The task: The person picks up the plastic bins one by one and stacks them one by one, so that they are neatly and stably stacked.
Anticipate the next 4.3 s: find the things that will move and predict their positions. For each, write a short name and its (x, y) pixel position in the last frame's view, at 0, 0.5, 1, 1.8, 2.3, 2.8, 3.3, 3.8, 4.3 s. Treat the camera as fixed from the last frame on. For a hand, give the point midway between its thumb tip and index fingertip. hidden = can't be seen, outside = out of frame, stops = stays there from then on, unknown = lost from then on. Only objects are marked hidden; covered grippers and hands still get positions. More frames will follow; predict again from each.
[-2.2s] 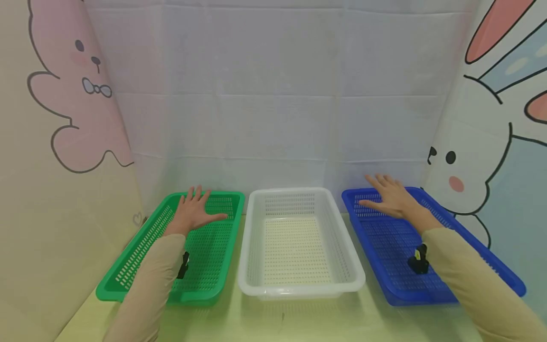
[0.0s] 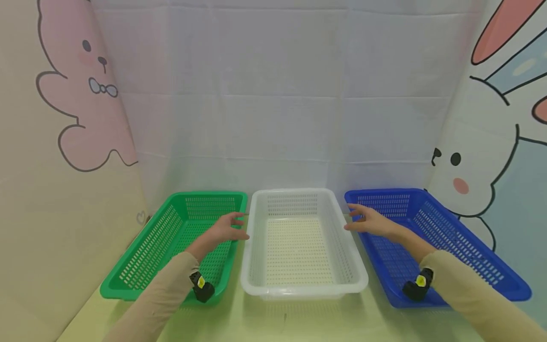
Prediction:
white plastic basket: (299, 243) (299, 243) (300, 243) (300, 243) (296, 232) (283, 221) (261, 213) (232, 207) (208, 206)
left hand: (244, 224) (246, 227) (249, 238) (248, 236) (242, 226) (225, 215) (201, 209) (175, 205) (148, 205)
right hand: (345, 215) (342, 222) (343, 234) (347, 230) (345, 215) (335, 203) (319, 198) (293, 193) (269, 195)

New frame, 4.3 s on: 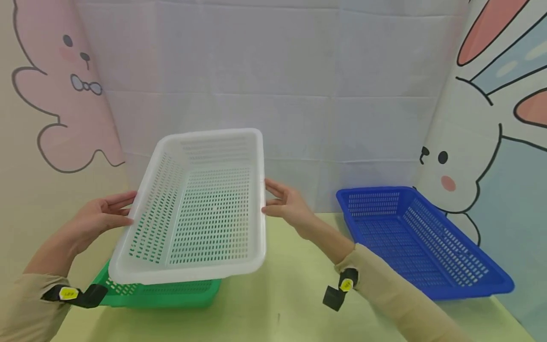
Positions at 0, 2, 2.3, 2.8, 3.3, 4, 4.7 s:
white plastic basket: (198, 207) (171, 230) (172, 236) (175, 242) (175, 244) (176, 248) (177, 249)
green plastic basket: (167, 291) (167, 291) (167, 291) (167, 291) (167, 291) (167, 291) (168, 303)
right hand: (261, 195) (222, 220) (223, 224) (225, 230) (226, 233) (227, 235) (225, 245)

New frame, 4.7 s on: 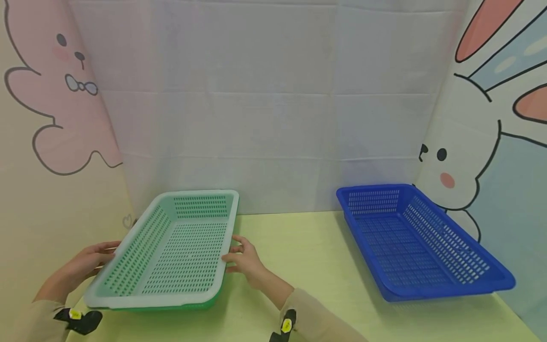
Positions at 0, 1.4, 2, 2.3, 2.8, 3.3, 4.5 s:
white plastic basket: (176, 251) (218, 248) (230, 246) stops
green plastic basket: (169, 307) (213, 304) (227, 302) stops
left hand: (116, 250) (162, 246) (175, 244) (175, 243) (183, 219) (238, 217) (338, 230)
right hand: (225, 246) (269, 245) (281, 244) (282, 244) (305, 228) (344, 211) (425, 206)

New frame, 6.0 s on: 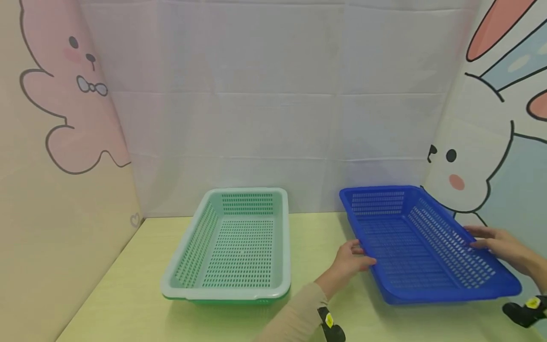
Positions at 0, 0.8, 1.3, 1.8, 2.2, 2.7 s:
blue plastic basket: (413, 244) (409, 243) (409, 237) (402, 228) (407, 229) (388, 217)
left hand: (368, 251) (364, 251) (362, 245) (353, 235) (350, 232) (324, 217)
right hand: (469, 237) (464, 236) (463, 230) (456, 220) (455, 217) (437, 205)

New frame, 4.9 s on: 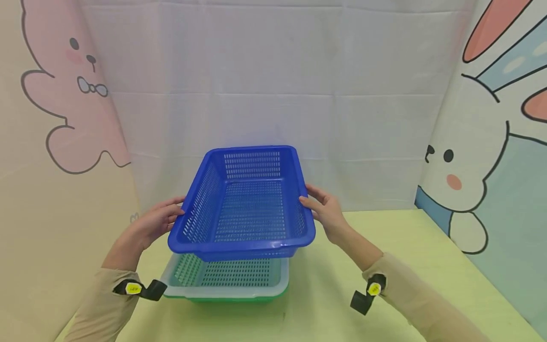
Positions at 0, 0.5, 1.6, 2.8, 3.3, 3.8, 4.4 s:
white plastic basket: (231, 274) (231, 274) (231, 274) (231, 274) (228, 299) (228, 298) (258, 300)
green plastic basket: (231, 299) (231, 299) (231, 299) (231, 299) (230, 300) (230, 300) (257, 300)
blue plastic basket: (246, 203) (235, 211) (232, 231) (235, 242) (235, 242) (235, 242) (258, 242)
left hand: (184, 204) (174, 211) (176, 231) (180, 241) (180, 239) (181, 238) (203, 239)
right hand: (301, 192) (288, 202) (281, 226) (283, 238) (283, 240) (284, 239) (307, 238)

